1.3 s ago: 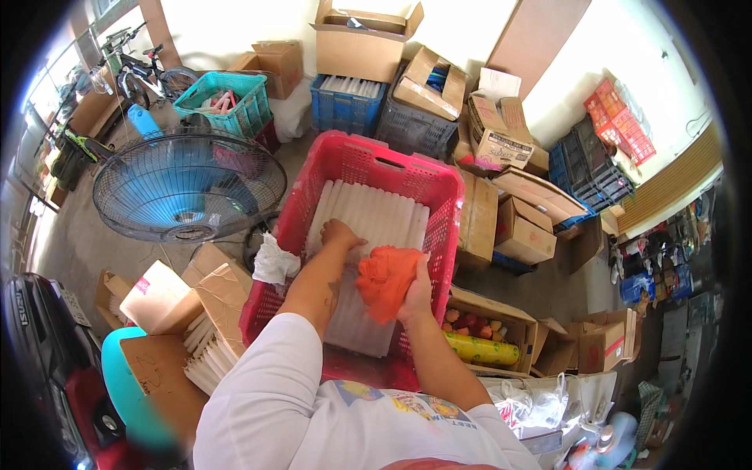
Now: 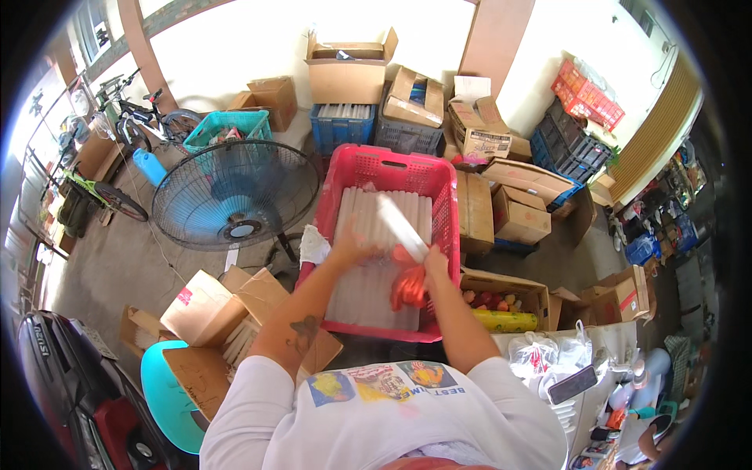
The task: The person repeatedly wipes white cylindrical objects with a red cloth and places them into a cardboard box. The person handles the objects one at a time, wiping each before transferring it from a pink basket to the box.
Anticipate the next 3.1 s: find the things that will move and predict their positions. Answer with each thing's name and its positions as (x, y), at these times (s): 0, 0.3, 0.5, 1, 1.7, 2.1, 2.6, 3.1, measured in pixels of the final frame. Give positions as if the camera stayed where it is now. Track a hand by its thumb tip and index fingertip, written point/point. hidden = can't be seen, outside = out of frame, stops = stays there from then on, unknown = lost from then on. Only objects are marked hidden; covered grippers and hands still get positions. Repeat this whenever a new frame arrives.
red-orange cloth: (409, 284) (389, 300) (397, 247) (395, 238) (395, 247) (387, 253) (367, 242) (371, 300)
pair of white candles: (403, 229) (371, 237) (377, 248) (386, 243) (386, 243) (389, 232) (389, 229) (340, 256)
left hand: (381, 253)/(367, 228) (386, 248)/(389, 246) (390, 256)/(396, 247) (383, 276)/(384, 247) (379, 275)/(370, 260) (376, 265)/(372, 237) (348, 229)/(348, 221) (344, 254)/(347, 243)
right hand: (432, 244)/(421, 246) (403, 265)/(396, 269) (401, 259)/(396, 246) (399, 198)/(402, 204) (405, 206)/(402, 212) (395, 213)/(393, 210) (371, 232)/(372, 224) (370, 294)/(362, 279)

